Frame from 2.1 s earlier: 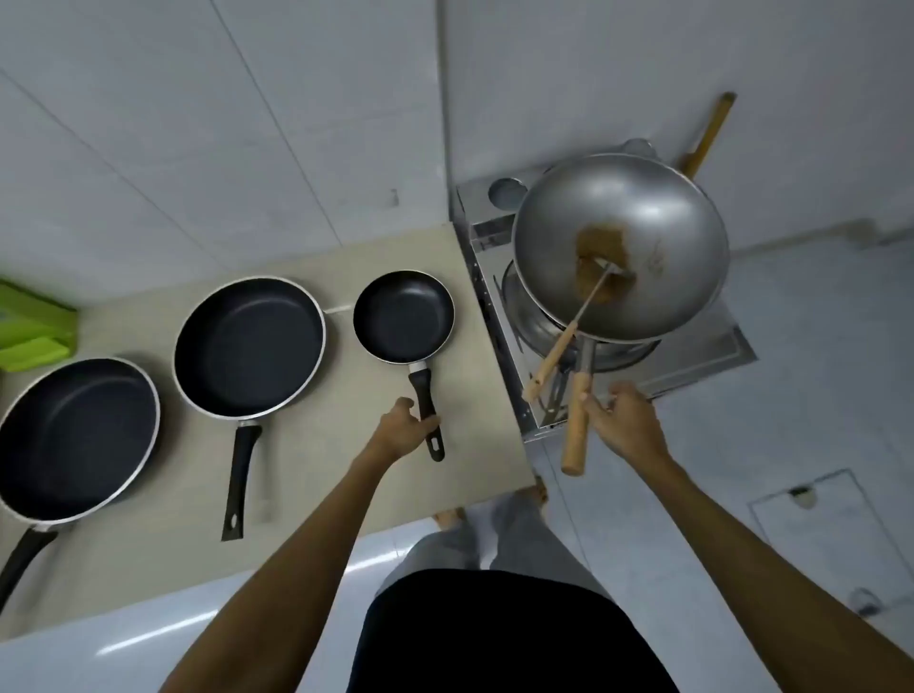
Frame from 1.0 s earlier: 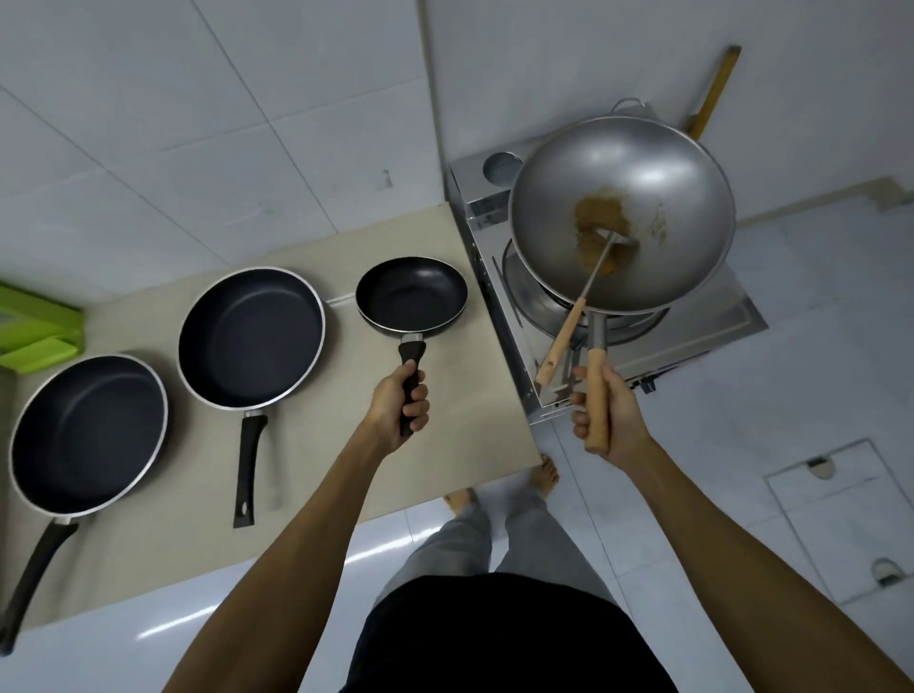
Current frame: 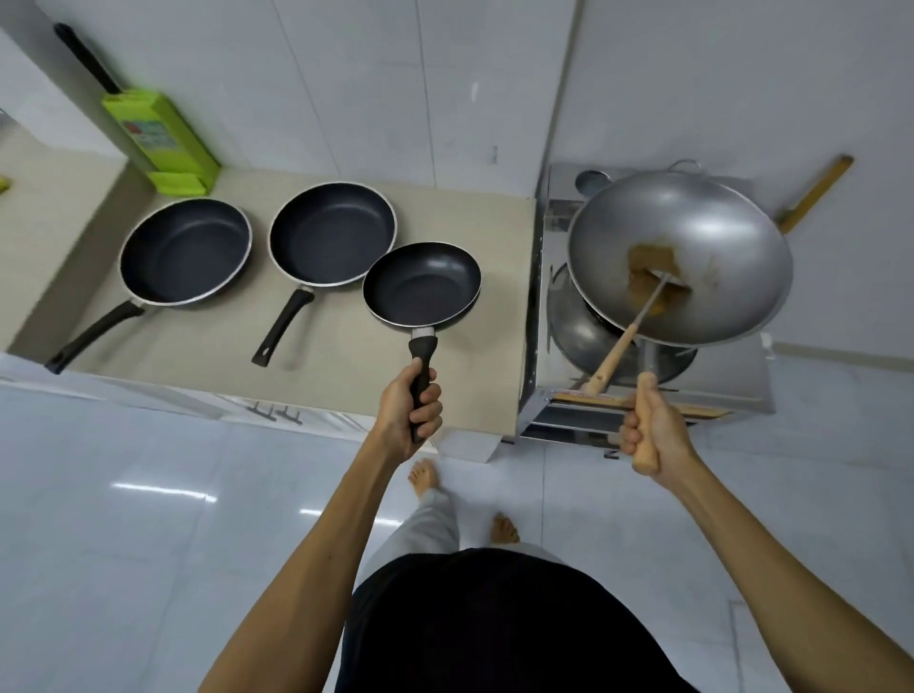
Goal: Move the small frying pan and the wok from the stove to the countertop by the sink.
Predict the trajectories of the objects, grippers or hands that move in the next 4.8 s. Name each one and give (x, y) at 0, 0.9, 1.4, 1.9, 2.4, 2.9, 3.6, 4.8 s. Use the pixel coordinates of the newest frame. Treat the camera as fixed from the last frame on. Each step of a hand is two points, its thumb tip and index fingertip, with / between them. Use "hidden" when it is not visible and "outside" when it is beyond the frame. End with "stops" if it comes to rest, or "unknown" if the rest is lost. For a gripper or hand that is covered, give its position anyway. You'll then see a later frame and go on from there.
small black frying pan: (421, 284) outside outside outside outside outside outside outside
steel wok with wooden handle: (680, 259) (238, 225) outside outside outside outside outside outside
metal spatula with wooden handle: (634, 326) (249, 311) (44, 292) outside outside outside outside outside
left hand: (422, 362)/(431, 379) outside outside outside outside outside outside outside
right hand: (645, 372)/(628, 402) (260, 372)/(267, 398) (52, 328)/(81, 352) outside outside outside outside outside

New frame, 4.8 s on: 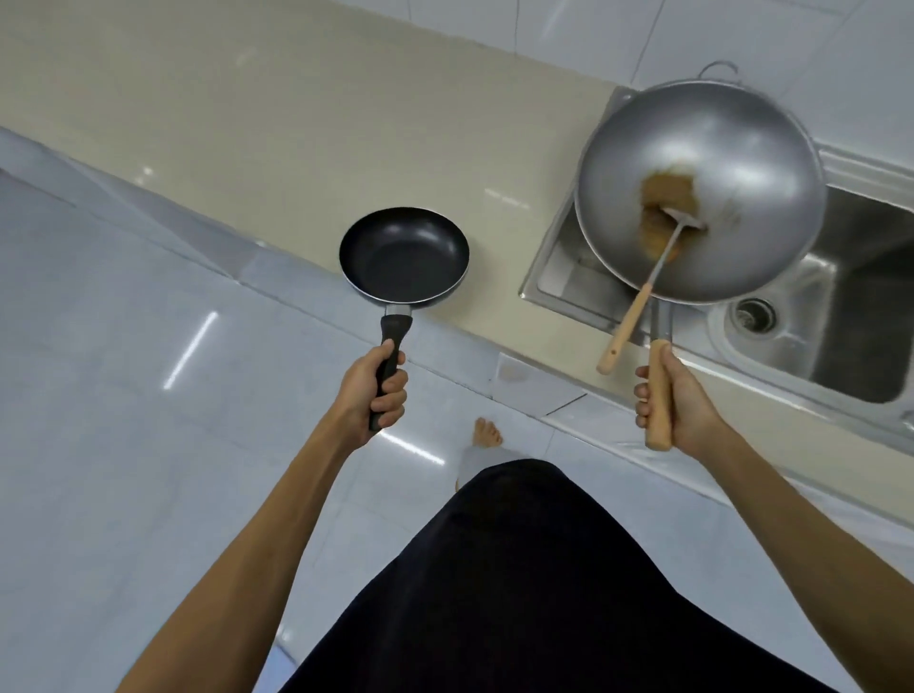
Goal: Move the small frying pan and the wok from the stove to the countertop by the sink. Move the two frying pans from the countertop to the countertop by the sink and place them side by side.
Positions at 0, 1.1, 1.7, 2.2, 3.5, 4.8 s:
small black frying pan: (404, 256) (454, 91) (476, 96) (476, 102) (524, 143) hidden
steel wok with wooden handle: (700, 191) (668, 166) (666, 143) (670, 141) (729, 185) hidden
metal spatula with wooden handle: (648, 286) (619, 270) (618, 248) (610, 245) (652, 271) hidden
left hand: (391, 348)/(400, 369) (448, 175)/(445, 188) (457, 196)/(460, 215) (451, 218)/(453, 226) (696, 379)/(721, 341) outside
right hand: (660, 345)/(639, 378) (611, 357)/(613, 375) (609, 336)/(610, 351) (578, 347)/(599, 353) (765, 468)/(797, 471) outside

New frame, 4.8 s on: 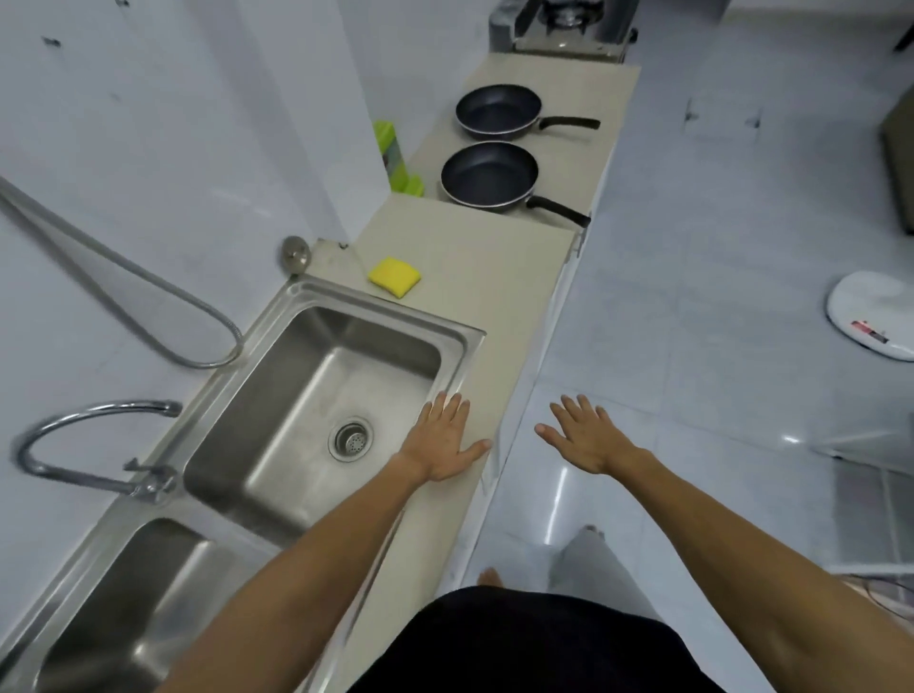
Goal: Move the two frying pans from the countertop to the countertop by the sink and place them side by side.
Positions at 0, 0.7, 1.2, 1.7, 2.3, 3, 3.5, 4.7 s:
large black frying pan: (488, 174) (488, 174) (488, 174) (488, 174) (492, 161) (501, 119) (498, 106) (491, 251)
large black frying pan: (498, 110) (498, 110) (498, 110) (498, 110) (500, 96) (500, 92) (505, 84) (474, 159)
left hand: (486, 439)/(462, 398) (568, 228)/(537, 212) (570, 188)/(533, 189) (573, 190)/(537, 204) (555, 189)/(563, 204) (552, 133)/(566, 133) (548, 114)/(564, 110) (609, 260)/(624, 258)
right hand: (541, 427)/(556, 403) (628, 215)/(635, 203) (584, 161)/(583, 155) (567, 141)/(565, 139) (567, 120)/(570, 127) (552, 107)/(559, 119) (559, 89)/(570, 93) (571, 162)/(589, 170)

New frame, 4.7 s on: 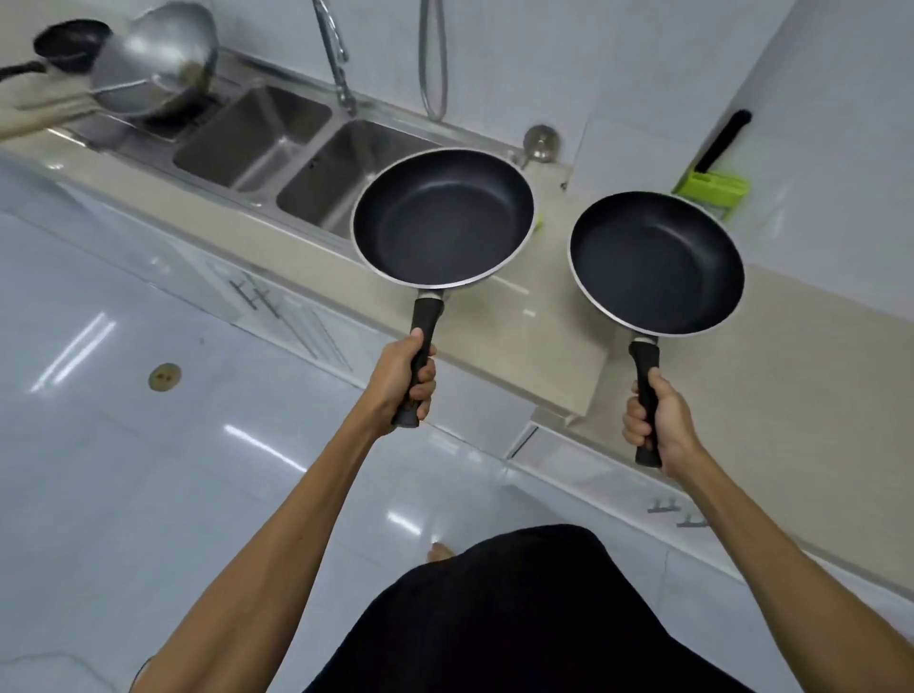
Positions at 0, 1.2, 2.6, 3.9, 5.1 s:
large black frying pan: (444, 217) outside outside outside outside
large black frying pan: (657, 264) (228, 116) outside outside outside
left hand: (422, 330)/(431, 356) (39, 229)/(64, 240) outside outside outside
right hand: (648, 372)/(636, 395) (248, 174)/(248, 191) outside outside outside

